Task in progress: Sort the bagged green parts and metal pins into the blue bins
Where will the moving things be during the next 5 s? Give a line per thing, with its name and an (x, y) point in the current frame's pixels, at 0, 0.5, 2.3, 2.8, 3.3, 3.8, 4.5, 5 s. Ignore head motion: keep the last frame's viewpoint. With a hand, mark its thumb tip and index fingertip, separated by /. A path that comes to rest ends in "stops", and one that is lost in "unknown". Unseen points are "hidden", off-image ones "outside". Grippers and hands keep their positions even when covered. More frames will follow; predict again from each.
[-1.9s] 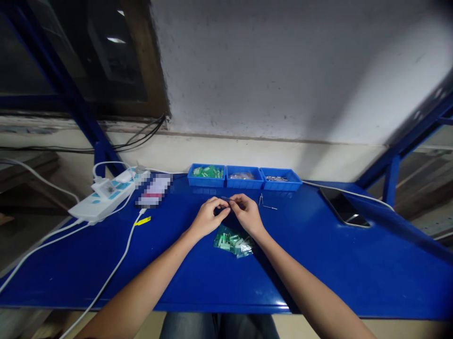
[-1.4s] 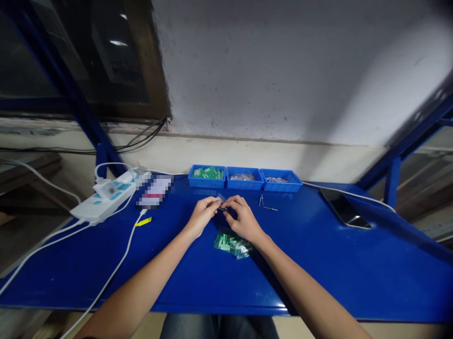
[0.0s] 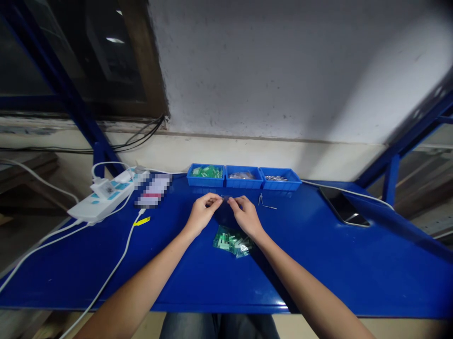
small clear plastic bag: (224, 200) (228, 201) (273, 154) (269, 196) (244, 175) (231, 169) hidden hidden
bag of green parts: (224, 239) (224, 239) (229, 231) hidden hidden hidden hidden hidden
shiny bag of green parts: (241, 246) (241, 246) (241, 243) (226, 216) (228, 217) (228, 217) (226, 215) (222, 208)
metal pin: (270, 207) (270, 207) (270, 207) (270, 207) (270, 207) (270, 207) (270, 207) (257, 209)
left hand: (222, 200)/(222, 201) (226, 200)/(228, 206) (243, 246)/(243, 229) (222, 212)/(225, 207) (226, 210)/(226, 210) (225, 210)/(224, 210) (225, 212)/(224, 206) (231, 207)/(233, 205)
right hand: (231, 199)/(228, 205) (231, 200)/(228, 200) (262, 165)/(270, 153) (267, 197)/(271, 189) (250, 178)/(246, 177) (233, 173)/(231, 167) (269, 181)/(268, 179) (249, 202)/(255, 201)

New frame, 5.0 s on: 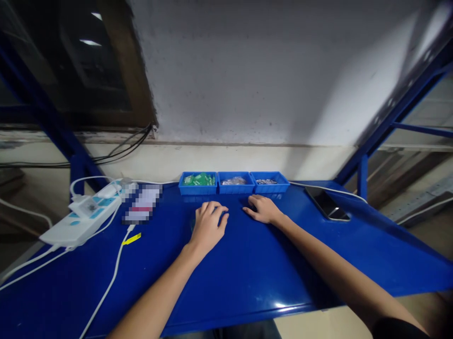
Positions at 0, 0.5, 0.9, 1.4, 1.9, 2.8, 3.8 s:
metal pin: (251, 213) (241, 216) (239, 213) (237, 210) (235, 213) (239, 210) (239, 214)
left hand: (226, 214)/(228, 212) (236, 222)/(234, 213) (235, 213)/(236, 217) (234, 209)/(234, 209) (231, 210)/(231, 223) (233, 211)/(233, 214) (233, 211)/(232, 221)
right hand: (243, 207)/(249, 206) (237, 201)/(242, 215) (239, 205)/(242, 213) (239, 208)/(240, 217) (238, 210)/(241, 219) (242, 209)/(241, 216) (242, 215)/(240, 213)

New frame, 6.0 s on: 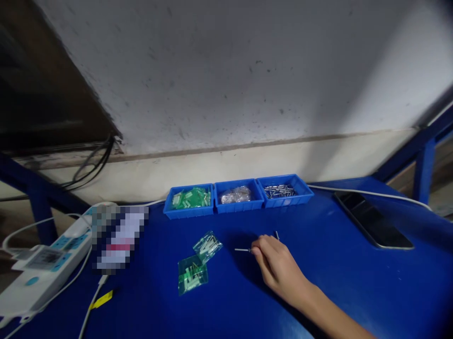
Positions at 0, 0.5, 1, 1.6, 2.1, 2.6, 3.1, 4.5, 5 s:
metal pin: (243, 250) (236, 248) (232, 269) (237, 269) (237, 271) stops
right hand: (255, 249)/(254, 256) (247, 250)/(246, 255) (242, 260)/(246, 271) (241, 275)/(239, 270) (243, 274)/(242, 272) (242, 281)/(237, 277) (241, 281)/(239, 277) (245, 275)/(243, 279) (244, 278)/(242, 280)

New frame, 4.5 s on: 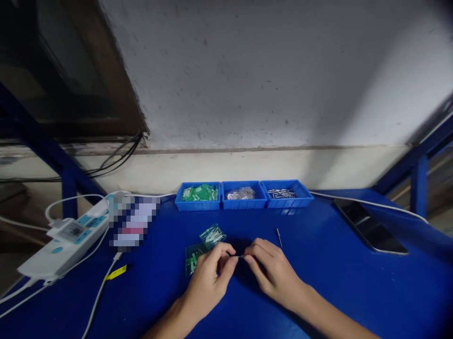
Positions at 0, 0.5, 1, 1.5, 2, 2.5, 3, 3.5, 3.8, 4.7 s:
left hand: (234, 257)/(234, 259) (232, 256)/(232, 267) (229, 253)/(231, 263) (224, 249)/(227, 255) (225, 249)/(225, 265) (233, 257)/(235, 258) (231, 255)/(226, 273) (231, 255)/(228, 268) stops
right hand: (248, 258)/(245, 262) (247, 260)/(244, 263) (247, 258)/(244, 259) (242, 264)/(241, 258) (242, 269)/(240, 266) (248, 259)/(246, 266) (245, 261)/(243, 264) stops

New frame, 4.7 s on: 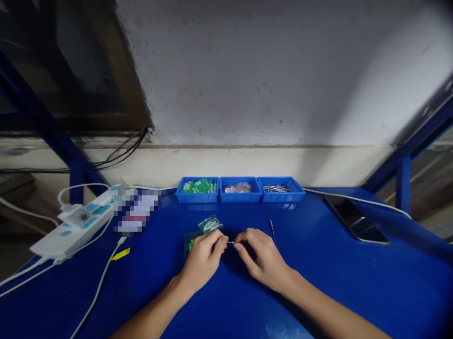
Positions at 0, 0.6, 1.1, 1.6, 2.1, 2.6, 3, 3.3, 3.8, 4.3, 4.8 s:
left hand: (225, 237)/(224, 250) (225, 237)/(224, 247) (230, 243)/(230, 247) (227, 239)/(227, 249) (226, 238)/(222, 251) (227, 239)/(226, 250) (229, 242)/(229, 245) (226, 238)/(225, 251) (226, 238)/(224, 253) (229, 242)/(227, 257) (230, 244)/(227, 263)
right hand: (238, 246)/(237, 246) (238, 247)/(236, 237) (242, 240)/(240, 245) (240, 243)/(238, 244) (237, 247)/(236, 246) (237, 247)/(235, 241) (240, 244)/(239, 244) (238, 247)/(235, 243) (238, 246)/(236, 242) (240, 244)/(238, 241) (243, 251)/(238, 247)

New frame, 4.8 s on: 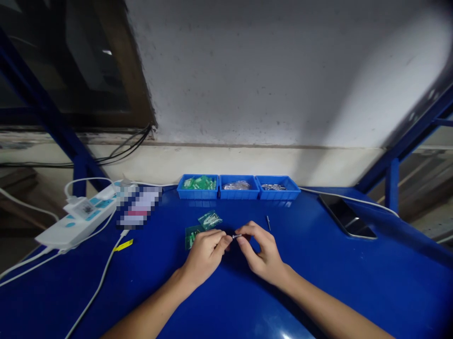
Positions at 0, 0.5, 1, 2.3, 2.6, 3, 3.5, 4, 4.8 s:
metal pin: (236, 236) (265, 241) (265, 241) hidden hidden hidden hidden hidden hidden
metal pin: (268, 223) (268, 223) (268, 223) (237, 227) stops
left hand: (229, 234)/(226, 253) (238, 246)/(237, 258) (238, 253)/(239, 261) (233, 226)/(233, 230) (235, 227)/(235, 227) (233, 227)/(234, 229) (233, 225)/(234, 230) (234, 226)/(234, 232) (236, 229)/(237, 227)

